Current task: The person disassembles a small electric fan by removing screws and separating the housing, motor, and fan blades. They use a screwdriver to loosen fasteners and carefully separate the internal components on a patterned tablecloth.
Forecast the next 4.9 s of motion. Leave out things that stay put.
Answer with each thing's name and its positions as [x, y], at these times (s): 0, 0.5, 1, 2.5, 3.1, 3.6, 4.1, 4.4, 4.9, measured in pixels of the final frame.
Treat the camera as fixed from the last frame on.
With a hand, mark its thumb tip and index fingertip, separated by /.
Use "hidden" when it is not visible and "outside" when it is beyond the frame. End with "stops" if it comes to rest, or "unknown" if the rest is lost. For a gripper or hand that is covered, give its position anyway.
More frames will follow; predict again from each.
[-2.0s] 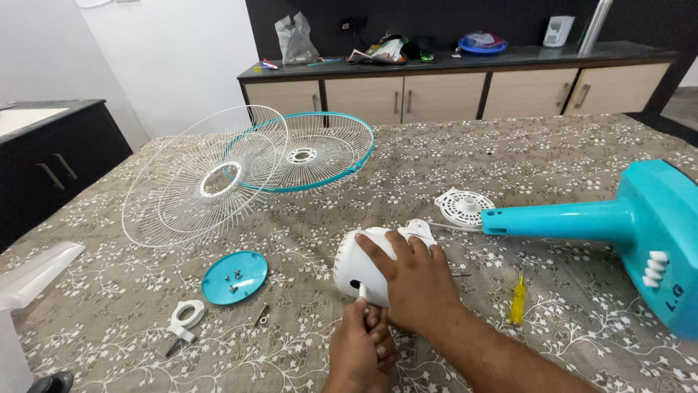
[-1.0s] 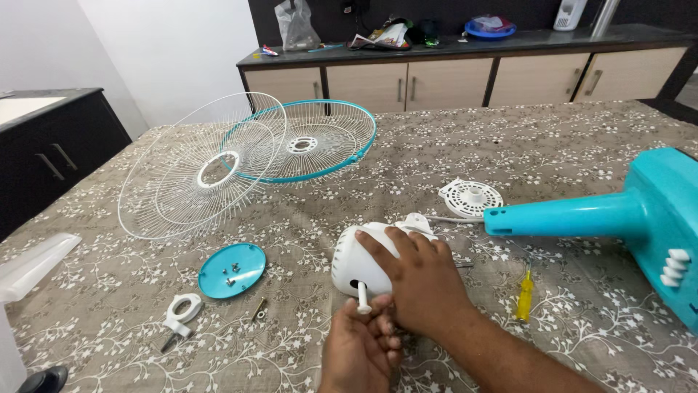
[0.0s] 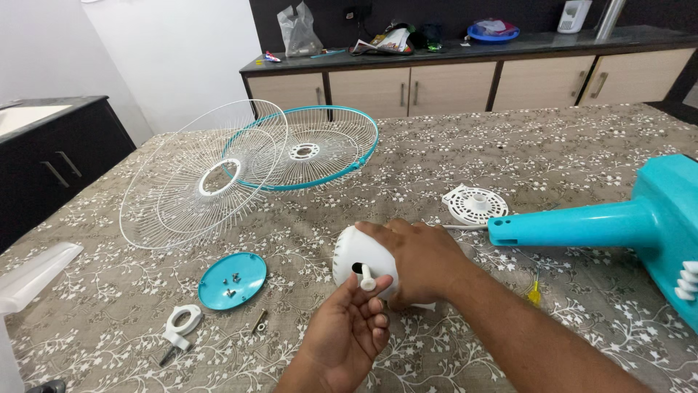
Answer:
white plastic motor housing: [371, 264] [372, 248] [382, 235] [365, 279] [364, 283] [364, 283] [366, 283] [365, 286] [375, 285]
white oscillation knob: [368, 277] [367, 247] [382, 224] [349, 312] [352, 314] [350, 316] [356, 318] [363, 322] [362, 331]
left hand: [352, 278]/[388, 284] [352, 258]/[385, 248] [373, 249]/[396, 231] [340, 318]/[355, 323] [350, 318]/[363, 333] [340, 315]/[363, 327] [348, 323]/[367, 330] [356, 329]/[377, 331] [360, 334]/[362, 341]
right hand: [395, 308]/[362, 221] [403, 287]/[361, 210] [406, 273]/[373, 197] [363, 325]/[352, 239] [377, 331]/[354, 247] [382, 332]/[354, 246] [374, 331]/[350, 246] [375, 335]/[344, 250] [373, 346]/[378, 344]

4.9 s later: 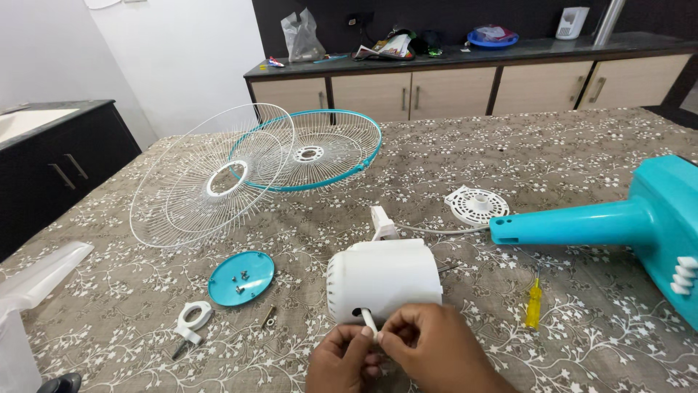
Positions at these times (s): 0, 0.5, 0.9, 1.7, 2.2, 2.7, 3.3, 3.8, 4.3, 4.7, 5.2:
white plastic motor housing: [384, 279] [394, 278] [395, 270] [398, 269] stops
white oscillation knob: [371, 324] [379, 318] [380, 297] [388, 300] [393, 307] [390, 300] [392, 302] stops
left hand: [369, 327]/[370, 335] [371, 292]/[381, 261] [379, 264]/[383, 247] [380, 262]/[385, 249] stops
right hand: [382, 337]/[387, 336] [380, 304]/[375, 333] [382, 305]/[387, 334] [393, 315]/[406, 340] [399, 299]/[392, 329] [389, 307]/[404, 317] [384, 308]/[397, 314] [385, 310]/[386, 328] [408, 291]/[388, 337] [401, 301]/[395, 339] [405, 302]/[390, 341]

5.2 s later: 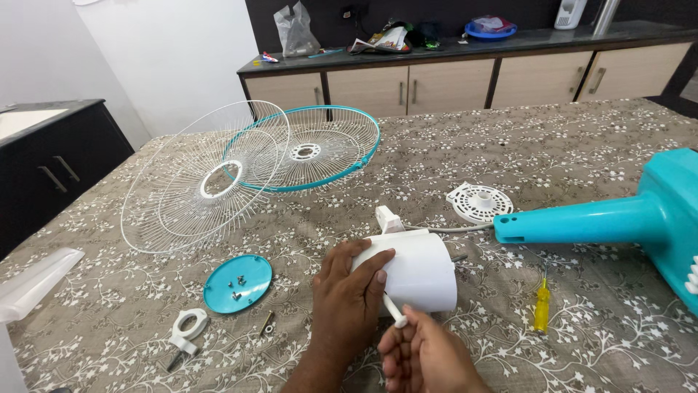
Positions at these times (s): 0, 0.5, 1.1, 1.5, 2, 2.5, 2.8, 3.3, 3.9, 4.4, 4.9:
right hand: [406, 307]/[392, 349] [411, 301]/[388, 342] [405, 313]/[391, 338] [406, 307]/[393, 338] [403, 311]/[396, 335] [401, 311]/[393, 340] [391, 312]/[398, 331] [415, 305]/[398, 339] [413, 305]/[390, 343] [407, 316]/[397, 339] [407, 317]/[394, 337]

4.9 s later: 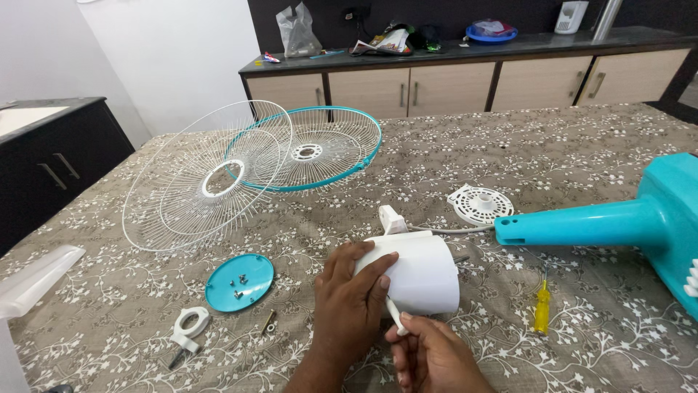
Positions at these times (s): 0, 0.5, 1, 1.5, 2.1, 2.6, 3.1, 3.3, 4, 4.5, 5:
white plastic motor housing: [404, 276] [402, 274] [404, 274] [398, 274] [398, 274] [398, 274] [402, 268] [398, 269] [377, 256] [316, 213] [331, 217]
white oscillation knob: [396, 317] [404, 318] [387, 329] [345, 335] [257, 301] [263, 308] [274, 298] stops
metal fan motor with white bracket and cable: hidden hidden hidden hidden hidden hidden hidden hidden [443, 261] [430, 257] [419, 276]
left hand: [385, 279]/[390, 259] [386, 278]/[391, 257] [377, 292]/[369, 260] [348, 330]/[353, 330] [265, 307]/[250, 305] [268, 312]/[243, 310] [371, 329]/[348, 235] [390, 317]/[358, 220] [364, 291]/[336, 222] [328, 245]/[267, 221] [338, 251]/[280, 223]
right hand: [409, 318]/[397, 338] [396, 320]/[395, 337] [390, 341]/[375, 347] [371, 376]/[370, 336] [461, 249]/[459, 250] [449, 271]/[447, 268] [447, 285]/[451, 232] [449, 290]/[442, 239] [456, 269]/[471, 259] [461, 267]/[479, 256] [451, 292]/[460, 279]

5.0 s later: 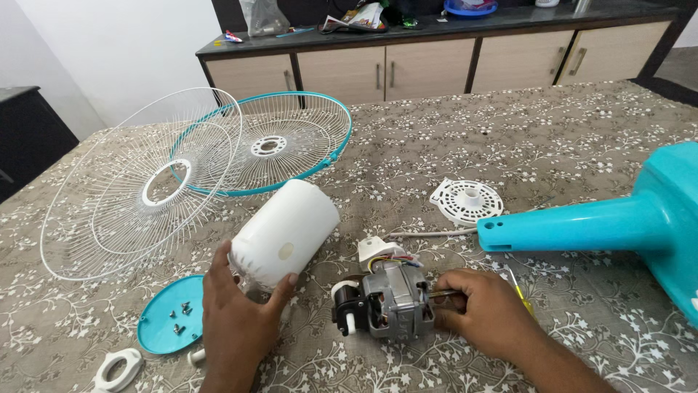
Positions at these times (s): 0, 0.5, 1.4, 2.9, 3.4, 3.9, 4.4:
metal fan motor with white bracket and cable: [393, 300] [391, 303] [395, 323] [385, 314] [388, 314] [383, 312] [383, 310]
left hand: [293, 278]/[221, 247] [356, 318]/[320, 314] [355, 354]/[357, 291] [332, 331]/[342, 278] [342, 359]/[357, 283] [352, 361]/[360, 288] [360, 363]/[360, 293]
right hand: [431, 319]/[440, 302] [431, 332]/[434, 292] [431, 328]/[425, 300] [498, 344]/[410, 288] [473, 311]/[420, 281] [490, 316]/[529, 254] [381, 368]/[390, 338]

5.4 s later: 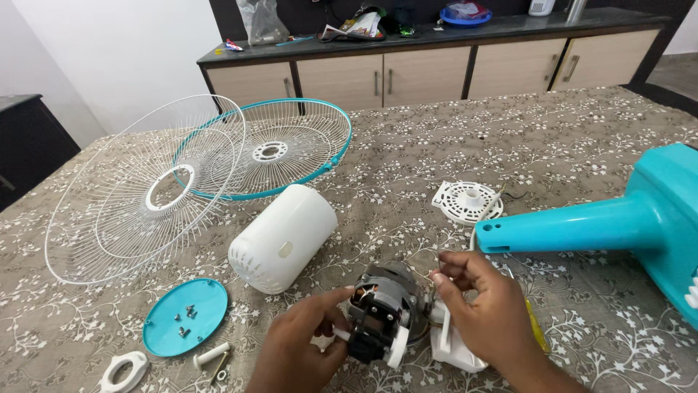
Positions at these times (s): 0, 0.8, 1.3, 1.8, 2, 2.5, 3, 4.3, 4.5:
metal fan motor with white bracket and cable: [382, 309] [382, 319] [386, 331] [392, 343] [388, 345] [364, 357] [366, 355] [375, 331] [376, 331]
left hand: [342, 341]/[351, 287] [377, 358]/[348, 287] [376, 370]/[358, 284] [364, 368]/[386, 325] [375, 358]/[386, 338] [310, 316]/[329, 269] [338, 333]/[346, 282] [387, 382]/[404, 363] [393, 387]/[407, 367]
right hand: [439, 281]/[444, 258] [425, 289]/[426, 265] [433, 291]/[421, 272] [431, 290]/[411, 278] [422, 301]/[403, 288] [401, 350]/[391, 326] [416, 355]/[397, 324] [454, 392]/[415, 341] [444, 380]/[413, 338]

